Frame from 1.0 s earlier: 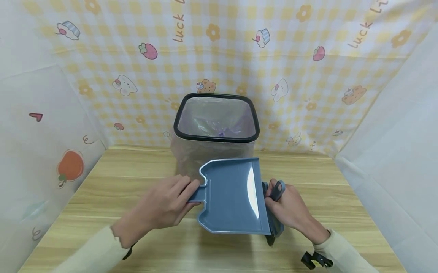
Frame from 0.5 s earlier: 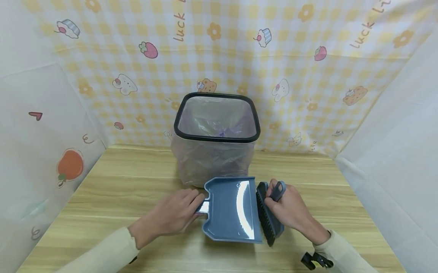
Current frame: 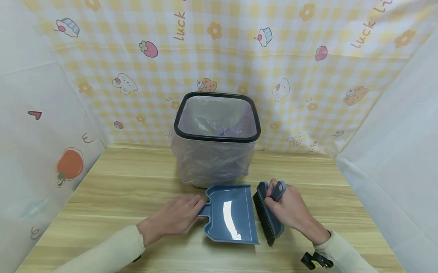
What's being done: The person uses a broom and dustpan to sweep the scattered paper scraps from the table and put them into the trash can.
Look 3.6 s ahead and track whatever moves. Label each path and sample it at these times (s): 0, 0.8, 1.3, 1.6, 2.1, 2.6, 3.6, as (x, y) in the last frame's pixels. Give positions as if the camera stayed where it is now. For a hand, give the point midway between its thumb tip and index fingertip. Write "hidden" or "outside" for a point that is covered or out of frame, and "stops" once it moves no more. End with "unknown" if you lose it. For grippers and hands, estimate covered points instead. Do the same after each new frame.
blue plastic dustpan: (231, 215) (236, 216) (238, 217) stops
blue hand broom with black bristles: (270, 212) (273, 209) (266, 202) (255, 208) (251, 213) (248, 216) hidden
left hand: (200, 211) (206, 214) (209, 214) stops
right hand: (266, 199) (268, 197) (267, 205) (258, 217) (248, 229) (244, 233) unknown

